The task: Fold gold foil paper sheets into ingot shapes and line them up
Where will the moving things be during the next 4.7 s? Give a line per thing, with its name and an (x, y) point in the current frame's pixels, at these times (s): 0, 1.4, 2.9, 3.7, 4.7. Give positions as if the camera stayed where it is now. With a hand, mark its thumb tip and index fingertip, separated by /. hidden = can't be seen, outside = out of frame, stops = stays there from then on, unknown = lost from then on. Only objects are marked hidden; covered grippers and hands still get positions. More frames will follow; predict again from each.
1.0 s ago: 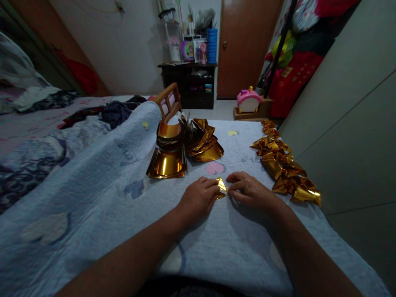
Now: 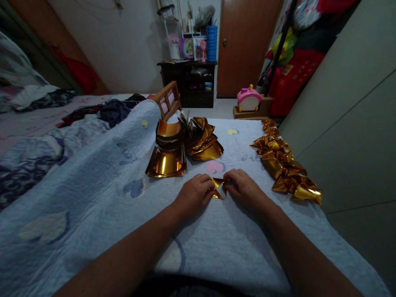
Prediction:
folded gold foil paper ingot: (218, 187) (216, 181) (215, 179) stops
left hand: (213, 191)/(215, 193) (215, 190)/(216, 190) (210, 183)/(211, 184) (210, 182)/(208, 187) (214, 182)/(214, 181)
right hand: (229, 186)/(222, 183) (227, 186)/(219, 185) (220, 183)/(218, 185) (221, 181)/(222, 184) (224, 180)/(223, 177)

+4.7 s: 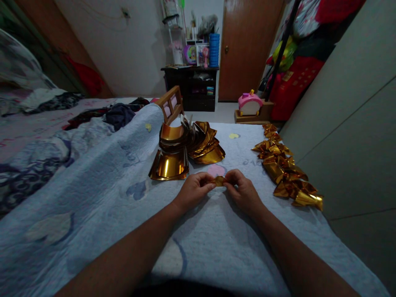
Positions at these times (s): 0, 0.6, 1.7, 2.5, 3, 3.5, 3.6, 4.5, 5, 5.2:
left hand: (216, 185)/(216, 184) (219, 188)/(217, 188) (219, 187)/(214, 193) (220, 186)/(213, 191) (221, 188)/(215, 193) (221, 186)/(218, 191) (221, 185)/(217, 191) (221, 181)/(213, 190) (218, 179)/(215, 188) (216, 177)/(215, 189)
right hand: (225, 184)/(224, 181) (222, 186)/(223, 191) (220, 188)/(221, 194) (223, 187)/(227, 195) (223, 190)/(227, 194) (229, 191)/(231, 193) (231, 191)/(231, 193) (226, 187)/(232, 192) stops

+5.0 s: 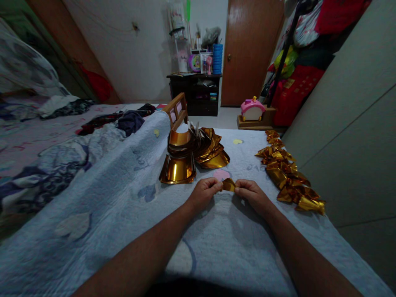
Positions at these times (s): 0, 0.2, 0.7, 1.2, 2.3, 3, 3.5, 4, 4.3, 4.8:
left hand: (225, 183)/(221, 192) (223, 181)/(221, 193) (221, 181)/(216, 193) (221, 181)/(216, 192) (227, 189)/(222, 196) (229, 190)/(221, 196) (230, 194)/(222, 200) (224, 188)/(219, 194) (218, 182)/(214, 189) (223, 185)/(218, 191)
right hand: (233, 190)/(239, 195) (234, 190)/(240, 195) (236, 191)/(239, 195) (236, 191)/(239, 195) (226, 192)/(230, 196) (226, 195)/(228, 196) (226, 197)/(231, 198) (231, 193)/(238, 196) (241, 189)/(245, 191) (226, 192)/(224, 181)

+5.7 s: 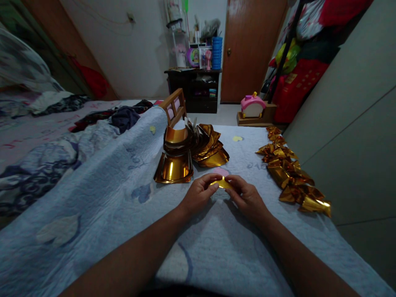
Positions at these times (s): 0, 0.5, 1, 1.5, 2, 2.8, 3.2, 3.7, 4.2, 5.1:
folded gold foil paper ingot: (222, 183) (221, 184) (219, 187) (225, 191) (226, 197) (224, 190) (226, 193) stops
left hand: (221, 185)/(223, 178) (222, 188)/(225, 180) (222, 191)/(226, 184) (222, 196)/(229, 186) (223, 198)/(226, 190) (218, 191)/(220, 188) (219, 195)/(221, 190) (219, 193)/(219, 193) (220, 196)/(220, 195) (221, 192)/(218, 194)
right hand: (227, 189)/(223, 181) (228, 189)/(224, 183) (230, 188)/(227, 191) (230, 188)/(231, 196) (232, 191)/(226, 192) (232, 195)/(230, 191) (233, 200)/(229, 195) (234, 198)/(232, 196) stops

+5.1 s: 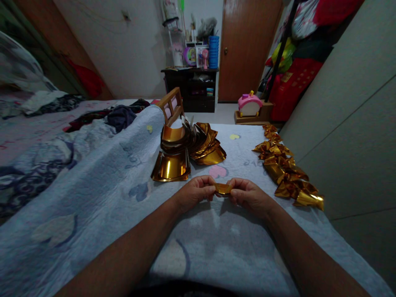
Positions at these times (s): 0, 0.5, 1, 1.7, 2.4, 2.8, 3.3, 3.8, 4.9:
left hand: (217, 189)/(215, 191) (217, 188)/(215, 189) (219, 191)/(215, 191) (219, 190)/(220, 187) (219, 188)/(221, 186) (219, 185)/(221, 183) (217, 185)/(216, 183) (215, 188)/(220, 189) (217, 188)/(218, 188)
right hand: (229, 193)/(230, 192) (229, 192)/(229, 192) (227, 192)/(230, 192) (228, 191)/(230, 190) (227, 189)/(228, 189) (227, 189)/(229, 189) (227, 189)/(229, 189) (231, 177)/(228, 178) (230, 186)/(228, 176)

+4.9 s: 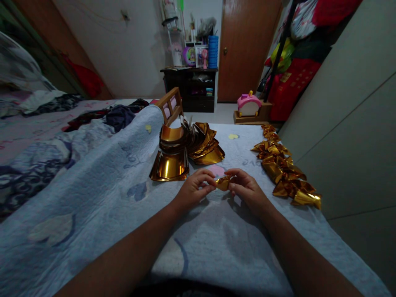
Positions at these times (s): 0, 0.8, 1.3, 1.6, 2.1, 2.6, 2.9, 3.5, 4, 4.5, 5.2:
folded gold foil paper ingot: (223, 183) (221, 187) (221, 187) (220, 187) (220, 185) (223, 181) (223, 182) (223, 182) (245, 158) (291, 164) hidden
left hand: (215, 187)/(216, 188) (217, 187)/(214, 186) (218, 187)/(213, 187) (215, 188)/(211, 187) (217, 186)/(212, 183) (213, 189)/(219, 192) (214, 190)/(221, 194) (214, 187)/(218, 189) (212, 184)/(213, 170) (211, 186)/(215, 179) (202, 175)/(206, 175)
right hand: (228, 186)/(226, 175) (228, 189)/(228, 188) (226, 188)/(227, 189) (228, 186)/(228, 190) (226, 183)/(228, 187) (230, 178)/(228, 175) (228, 180)/(231, 181) (231, 185)/(228, 181) (254, 167)/(251, 166) (291, 161)/(288, 160) (258, 165)/(254, 163)

